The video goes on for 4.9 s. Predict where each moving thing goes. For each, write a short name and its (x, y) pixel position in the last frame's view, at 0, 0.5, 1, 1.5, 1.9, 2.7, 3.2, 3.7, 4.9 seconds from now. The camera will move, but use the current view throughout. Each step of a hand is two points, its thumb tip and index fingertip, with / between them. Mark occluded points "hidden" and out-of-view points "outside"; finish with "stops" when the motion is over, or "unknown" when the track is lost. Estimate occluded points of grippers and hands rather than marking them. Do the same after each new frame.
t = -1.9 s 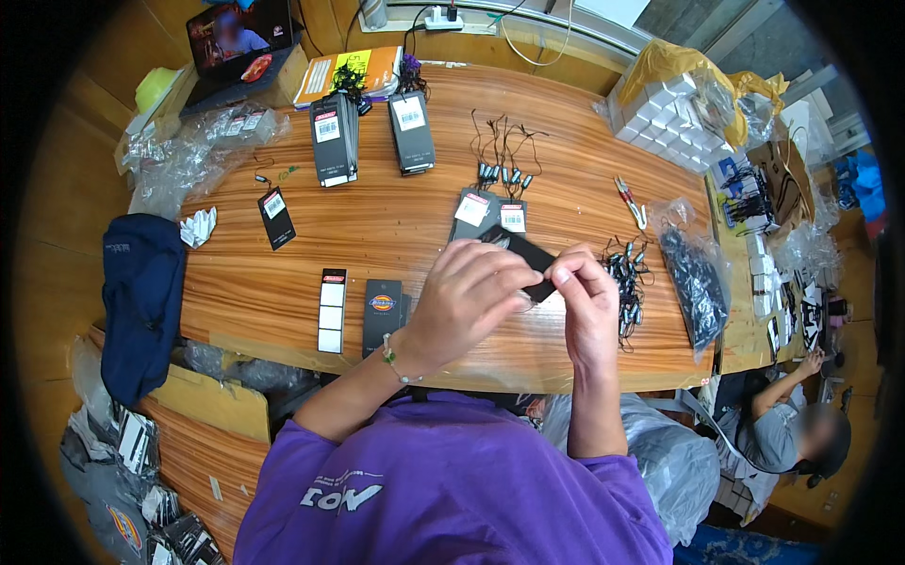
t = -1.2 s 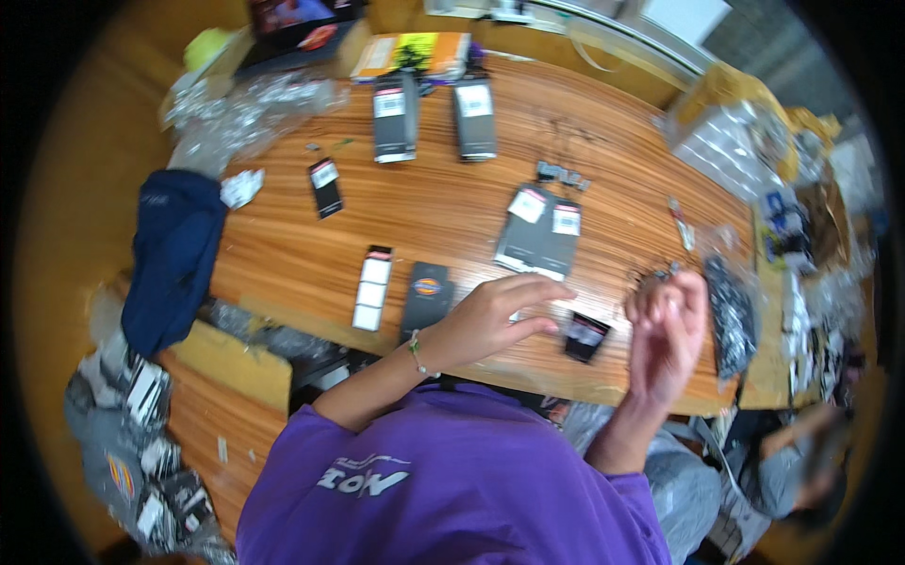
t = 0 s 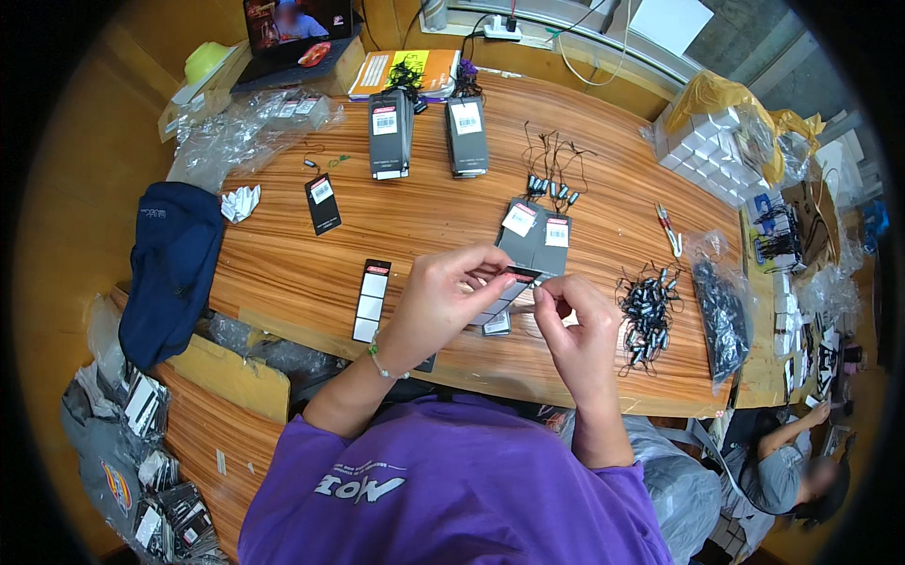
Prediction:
black hang tag with barcode label and cord: hidden (540, 309) (535, 334) hidden hidden (511, 293) (501, 290) (527, 307) (515, 327)
narrow tag with white panels: (499, 297) (503, 298) (511, 254) (515, 333) (573, 281) (553, 232) (530, 287) hidden hidden
left hand: (510, 282)/(506, 266) (530, 301)/(534, 283) (536, 314)/(549, 305) (548, 306)/(545, 287) (560, 314)/(565, 293) (518, 268)/(526, 255) (507, 272)/(514, 249) (513, 285)/(521, 263) (525, 304)/(533, 293)
right hand: (538, 297)/(544, 297) (548, 291)/(554, 293) (570, 300)/(562, 290) (653, 266)/(641, 265) (656, 262)/(643, 258) (594, 278)/(578, 278) (572, 288)/(561, 276) (542, 292)/(553, 271) (533, 315)/(541, 305)

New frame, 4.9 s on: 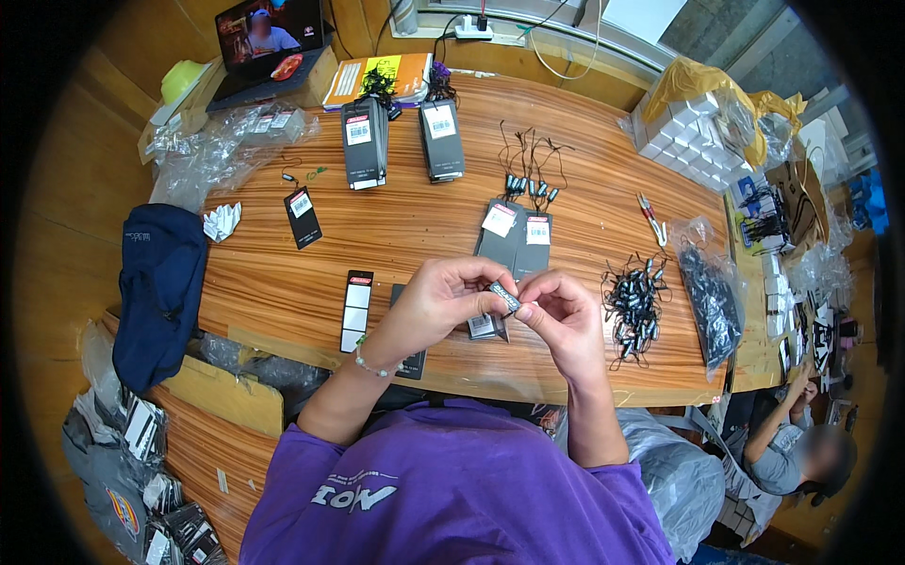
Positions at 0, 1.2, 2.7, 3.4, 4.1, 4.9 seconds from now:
black hang tag with barcode label and cord: (498, 323) (511, 315) hidden (475, 300) stops
left hand: (506, 299)/(514, 288) (507, 284)/(515, 270) (519, 328)/(522, 323) (516, 328)/(513, 327) stops
right hand: (515, 310)/(523, 300) (531, 292)/(523, 285) (548, 322)/(548, 311) stops

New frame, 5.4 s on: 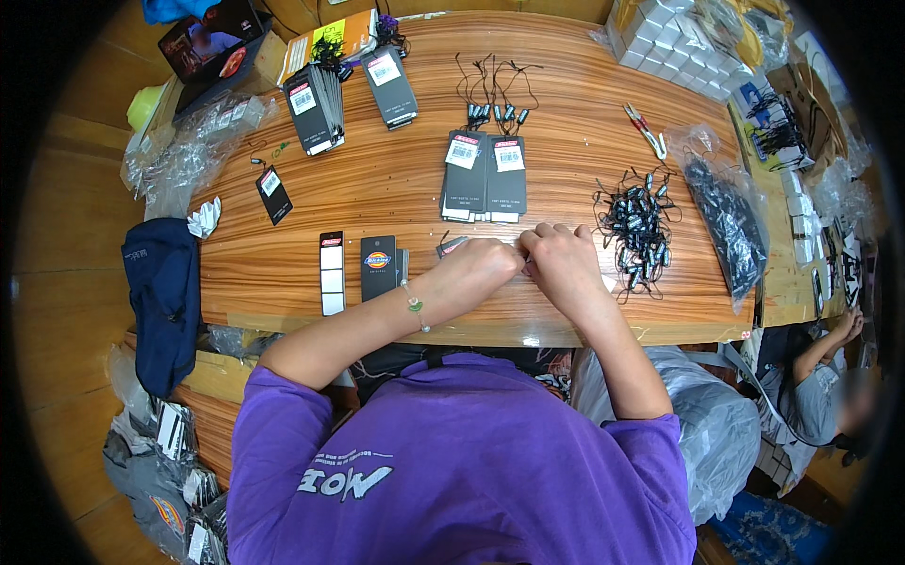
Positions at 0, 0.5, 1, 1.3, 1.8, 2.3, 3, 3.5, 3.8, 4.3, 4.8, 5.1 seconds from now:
black hang tag with barcode label and cord: (454, 249) (453, 249) (532, 267) (542, 288) (547, 280) (529, 261) (507, 223) (509, 178) stops
narrow tag with white panels: hidden hidden hidden (549, 283) (523, 293) (496, 303) (486, 263) hidden hidden hidden hidden hidden
black Dickies logo hang tag: (378, 267) (378, 267) (378, 267) (378, 267) (378, 267) (378, 267) (378, 267) (378, 267) (378, 267) (360, 283) (356, 291) (366, 283)
left hand: (499, 272)/(502, 271) (502, 273)/(502, 273) (518, 234)/(524, 230) (521, 232)/(529, 228) (551, 277)/(531, 205) (530, 245)/(525, 198) (509, 202)/(517, 178) (514, 161)/(513, 137) (496, 171)/(484, 130) (383, 288)/(373, 234) (376, 272)/(375, 248) (373, 263)/(372, 243)
right hand: (535, 263)/(533, 250) (536, 261)/(533, 250) (527, 285)/(524, 263) (519, 273)/(515, 255) (601, 200)/(572, 196) (583, 178)/(563, 169) (611, 102)/(591, 101) (585, 6)/(569, 7) (518, 33)/(510, 38) (466, 268)/(461, 243) (469, 261)/(473, 242) (473, 254)/(477, 242)

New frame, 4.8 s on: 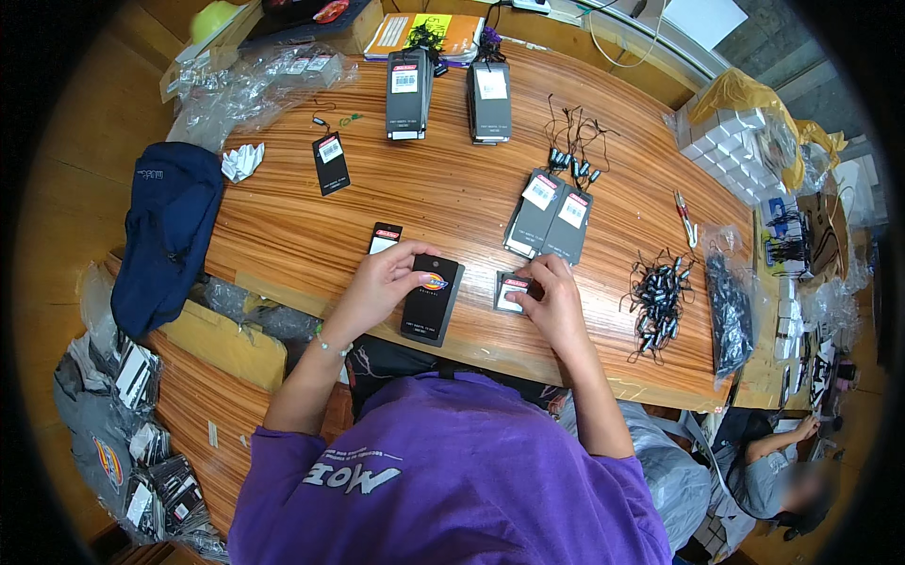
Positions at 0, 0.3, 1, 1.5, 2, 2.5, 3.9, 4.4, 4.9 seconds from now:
black Dickies logo hang tag: (430, 297) (450, 291) (481, 304) (534, 311) (544, 315) (573, 353) (531, 266) (542, 271) (544, 271)
small barcode label: (513, 292) (520, 288) (529, 282) (501, 299) (515, 313) hidden (514, 257) hidden hidden
black cord with plastic seal: hidden hidden hidden hidden (684, 301) (557, 330) (542, 303) (527, 320) (526, 327)
left hand: (432, 278)/(436, 255) (433, 269)/(436, 249) (457, 287)/(459, 266) (489, 295)/(491, 273) (507, 308)/(515, 302) (537, 352)/(545, 344) (506, 253)/(506, 235) (520, 266)/(520, 253) (525, 276)/(529, 262)
right hand: (516, 292)/(525, 276) (520, 287)/(527, 277) (533, 279)/(535, 267) (654, 286)/(657, 278) (685, 301)/(691, 299) (570, 339)/(570, 328) (552, 280)/(562, 263) (540, 272)/(555, 253) (541, 278)/(553, 262)

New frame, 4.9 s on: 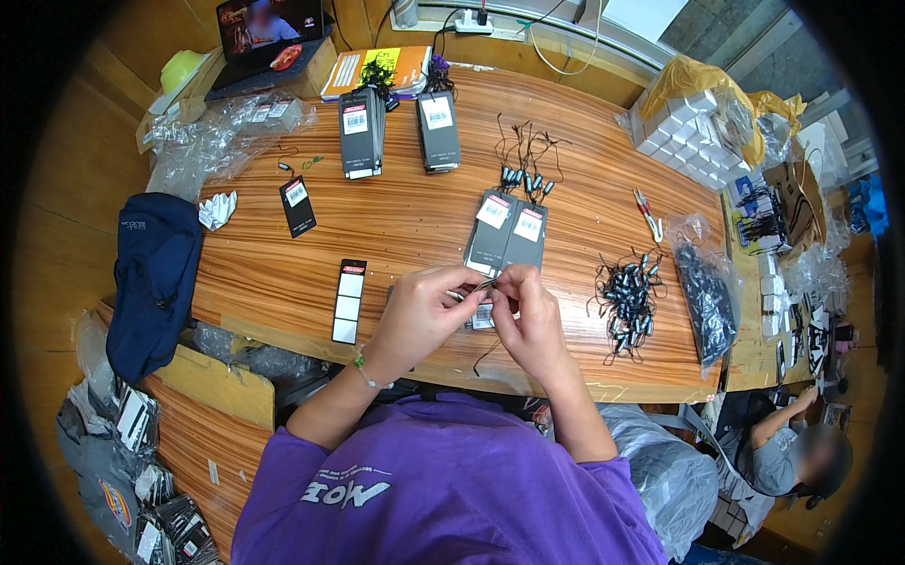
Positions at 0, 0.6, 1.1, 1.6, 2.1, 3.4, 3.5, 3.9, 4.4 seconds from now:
black Dickies logo hang tag: (478, 290) (496, 283) (477, 273) (524, 366) (550, 327) hidden hidden hidden hidden
black cord with plastic seal: (488, 343) (497, 342) (499, 341) (535, 347) (580, 308) hidden hidden hidden hidden
narrow tag with white panels: (348, 301) (348, 301) (348, 301) (346, 302) (345, 303) (507, 313) stops
left hand: (480, 295)/(482, 281) (488, 297)/(496, 285) (502, 325)/(514, 319) (398, 281)/(405, 255) (346, 284)/(341, 255) (514, 297)/(516, 279) stops
right hand: (498, 295)/(506, 278) (508, 287)/(510, 271) (536, 281)/(530, 279) (597, 326)/(592, 319) (595, 313)/(602, 296) (530, 284)/(535, 295) stops

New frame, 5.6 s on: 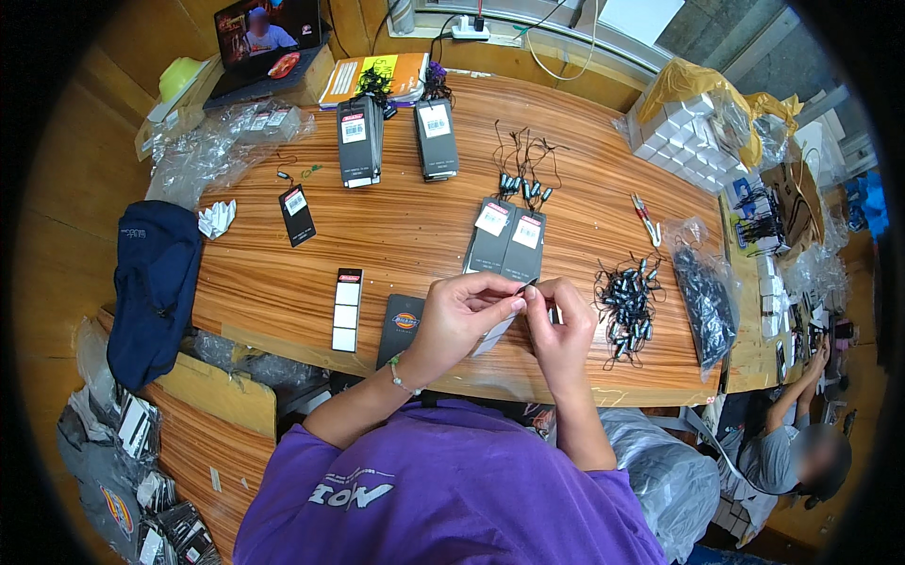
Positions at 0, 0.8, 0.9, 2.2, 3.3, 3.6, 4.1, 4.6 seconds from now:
black Dickies logo hang tag: hidden (549, 343) (547, 343) (526, 323) (525, 302) (506, 349) (500, 328) (529, 330)
small barcode label: hidden (545, 337) (545, 337) (533, 312) hidden hidden hidden (535, 315)
black cord with plastic seal: hidden (541, 300) (541, 300) (564, 285) (527, 309) (528, 312) (532, 307) (591, 264)
narrow tag with white panels: (502, 322) (512, 328) (512, 325) hidden hidden (519, 354) hidden hidden
right hand: (530, 292)/(535, 299) (535, 310)/(544, 300) (535, 310)/(541, 301) (622, 267)/(620, 242) (538, 315)/(546, 299) (532, 319)/(543, 300) (531, 315)/(524, 311) (583, 260)/(563, 271)

